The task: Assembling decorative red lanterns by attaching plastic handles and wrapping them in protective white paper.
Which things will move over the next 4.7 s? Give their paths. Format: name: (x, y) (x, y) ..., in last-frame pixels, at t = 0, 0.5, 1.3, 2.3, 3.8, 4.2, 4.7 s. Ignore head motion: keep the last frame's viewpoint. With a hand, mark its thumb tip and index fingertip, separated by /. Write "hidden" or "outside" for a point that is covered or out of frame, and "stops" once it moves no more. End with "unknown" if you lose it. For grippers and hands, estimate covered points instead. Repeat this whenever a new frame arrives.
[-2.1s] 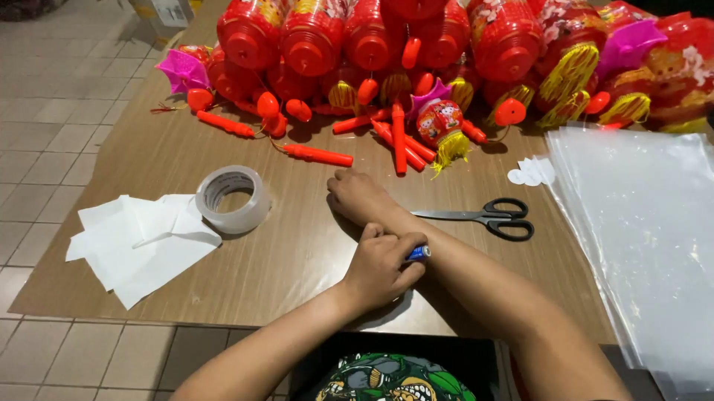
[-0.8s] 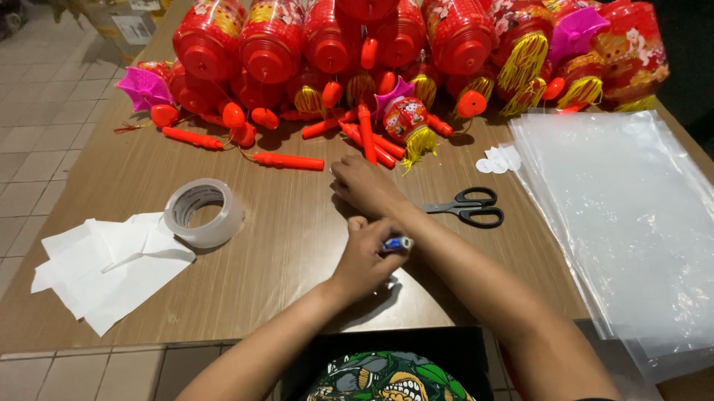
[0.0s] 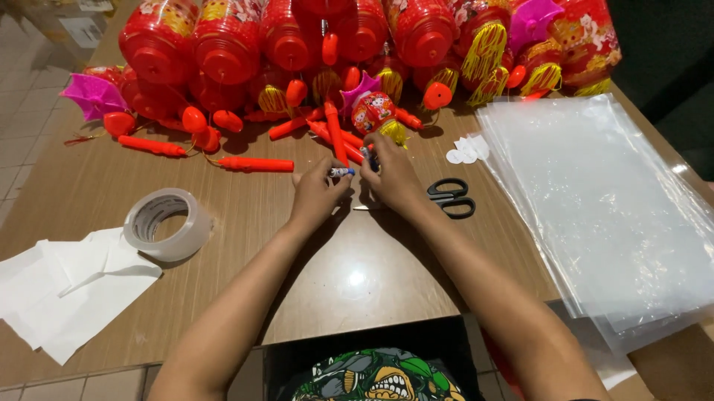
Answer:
red lantern with gold tassel: (324, 6) (324, 6) (324, 6) (324, 6) outside outside (250, 111)
red plastic lantern handle: (336, 136) (336, 136) (336, 136) (336, 136) (284, 105) (345, 95) (367, 287)
blue and white AA battery: (341, 172) (393, 166) (438, 148) (434, 153) stops
blue and white AA battery: (369, 158) (438, 143) (450, 146) (442, 152) stops
left hand: (353, 178)/(346, 169) (400, 175)/(396, 165) (438, 163)/(433, 148) (322, 176)/(327, 155) (286, 158)/(296, 160) (276, 154)/(289, 152) (269, 182)/(319, 171)
right hand: (363, 164)/(363, 143) (425, 156)/(429, 139) (442, 159)/(442, 137) (301, 189)/(297, 170) outside outside (347, 131)/(346, 128)

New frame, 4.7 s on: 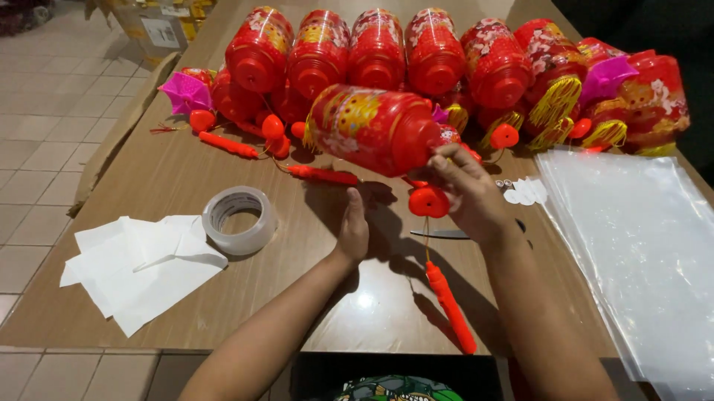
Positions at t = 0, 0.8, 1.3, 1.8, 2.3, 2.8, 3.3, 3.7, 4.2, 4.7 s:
red lantern with gold tassel: (374, 130) (362, 176) (354, 176) (317, 159) stops
red plastic lantern handle: (451, 307) (474, 337) (474, 337) (444, 288) (474, 220) (457, 200) (444, 204) (438, 203) (430, 202) (420, 200)
left hand: (347, 194)/(391, 191) (421, 251)/(415, 247) (416, 226)/(412, 221) (387, 189)/(381, 189) (389, 195)/(376, 208) (412, 221)/(403, 195) (413, 224)/(400, 211) (393, 201)/(394, 212) (398, 211)/(388, 203) (388, 201)/(377, 210)
right hand: (438, 158)/(436, 155) (399, 209)/(398, 212) (400, 196)/(391, 201) (416, 282)/(412, 266) (474, 232)/(472, 209) (445, 204)/(454, 188) (443, 182)/(445, 205) (436, 193)/(440, 196) (442, 187)/(437, 196) (436, 196)/(431, 193)

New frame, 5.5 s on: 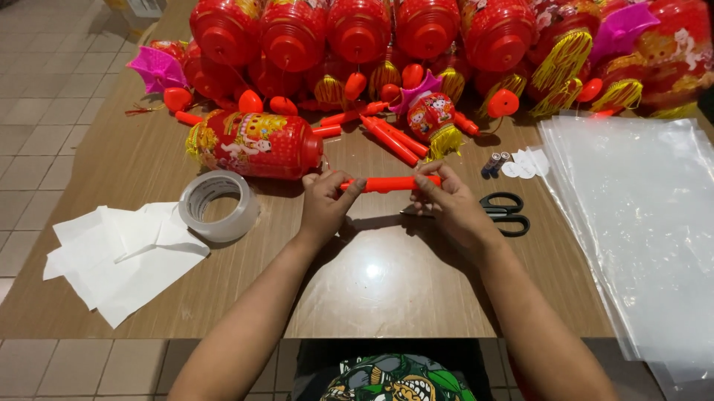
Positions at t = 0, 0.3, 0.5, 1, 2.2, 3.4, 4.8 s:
red plastic lantern handle: (393, 184) (396, 181) (396, 181) (409, 171) (374, 198) (384, 207) (379, 199)
blue and white AA battery: (490, 165) (490, 165) (490, 165) (490, 165) (496, 159) (417, 191) hidden
blue and white AA battery: (499, 164) (499, 164) (499, 164) (499, 164) (505, 159) (422, 206) (405, 176)
left hand: (364, 183)/(354, 196) (357, 174)/(351, 196) (355, 168)/(348, 198) (379, 203)/(362, 207) (385, 209)/(376, 206) (393, 222)/(385, 208) (390, 210)/(382, 198)
right hand: (419, 177)/(418, 173) (415, 188)/(420, 175) (416, 188)/(421, 174) (424, 185)/(437, 178) (484, 163)/(499, 143) (413, 201)/(412, 181) (421, 176)/(418, 158)

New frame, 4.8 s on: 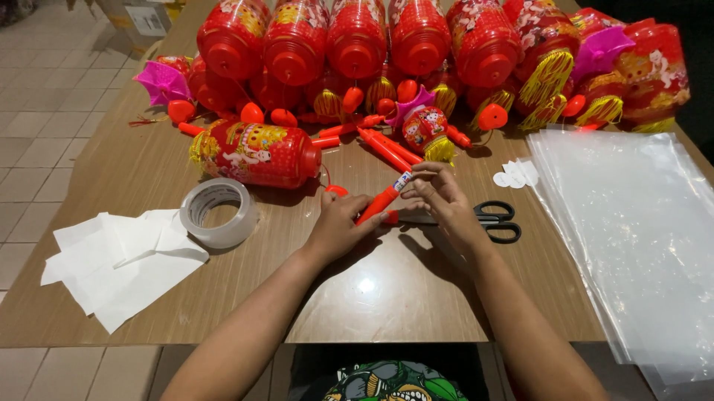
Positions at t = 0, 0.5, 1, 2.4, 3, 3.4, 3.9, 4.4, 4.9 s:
red plastic lantern handle: (377, 205) (374, 205) (372, 200) (404, 210) (396, 215) (401, 217) (397, 207) stops
left hand: (388, 216)/(380, 205) (384, 213)/(375, 204) (382, 212)/(373, 201) (383, 203)/(386, 201) (380, 207)/(381, 202) (382, 212)/(384, 201) (375, 207)/(377, 194) stops
right hand: (417, 182)/(414, 166) (395, 210)/(391, 183) (399, 211)/(396, 169) (399, 223)/(395, 202) (393, 225)/(388, 208) (400, 234)/(404, 206) (405, 209)/(396, 210) (405, 225)/(404, 205) (410, 200)/(405, 213)

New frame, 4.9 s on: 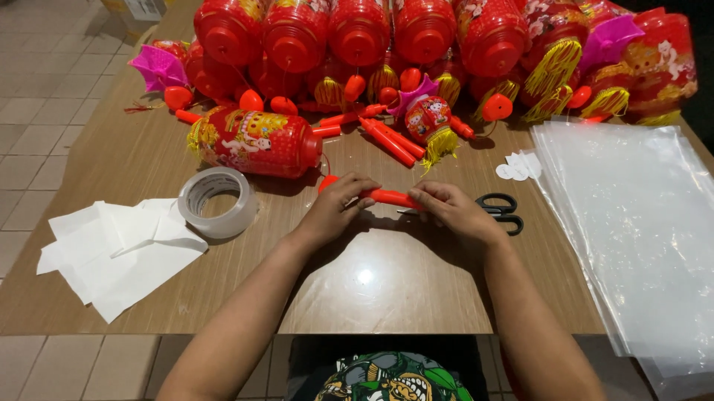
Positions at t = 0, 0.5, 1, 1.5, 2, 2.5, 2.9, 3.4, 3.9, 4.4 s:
left hand: (375, 201)/(381, 187) (374, 198)/(379, 185) (373, 192)/(378, 188) (372, 188)/(374, 187) (372, 191)/(373, 180) (363, 179)/(360, 191) (362, 177)/(360, 185) (360, 175)/(358, 187) (361, 177)/(362, 180) (367, 188)/(365, 182)
right hand: (412, 192)/(406, 205) (406, 204)/(406, 199) (403, 213)/(408, 191) (409, 197)/(406, 194) (418, 180)/(416, 202) (407, 190)/(407, 205) (394, 209)/(396, 190) (398, 197)/(396, 193) (403, 198)/(398, 190) (399, 209)/(395, 196)

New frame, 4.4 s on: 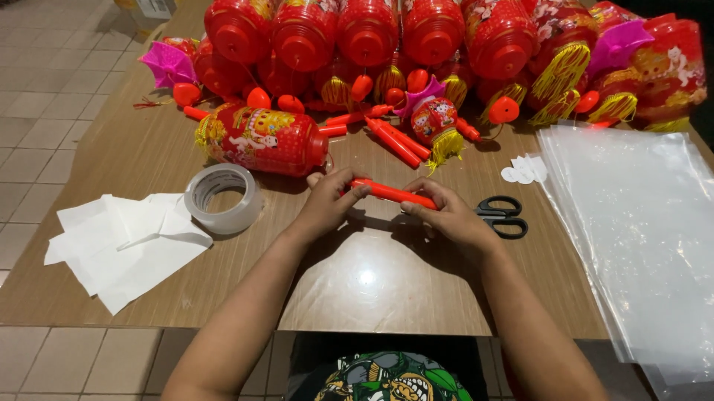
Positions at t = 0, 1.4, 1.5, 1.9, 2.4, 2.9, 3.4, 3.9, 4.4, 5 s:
red lantern with gold tassel: (266, 141) (354, 162) (354, 161) (358, 159) (368, 153) (361, 140) (350, 142) (364, 150) (366, 146) (378, 158)
red plastic lantern handle: (396, 195) (425, 186) (425, 185) (430, 178) (447, 164) (474, 154) (443, 166) (435, 173) (428, 178) (434, 176)
left hand: (372, 187)/(371, 181) (342, 200)/(336, 134) (343, 199)/(336, 132) (350, 195)/(333, 132) (358, 195)/(330, 129) (354, 162)/(342, 127) (301, 142)/(354, 137) (312, 138)/(376, 149) (311, 136)/(378, 161) (352, 164)/(375, 158)
right hand: (404, 209)/(400, 196) (433, 182)/(415, 162) (432, 183)/(417, 161) (437, 174)/(424, 156) (455, 162)/(444, 143) (487, 148)/(466, 132) (455, 160)/(437, 143) (445, 165)/(427, 156) (433, 168)/(419, 164) (440, 166)/(427, 154)

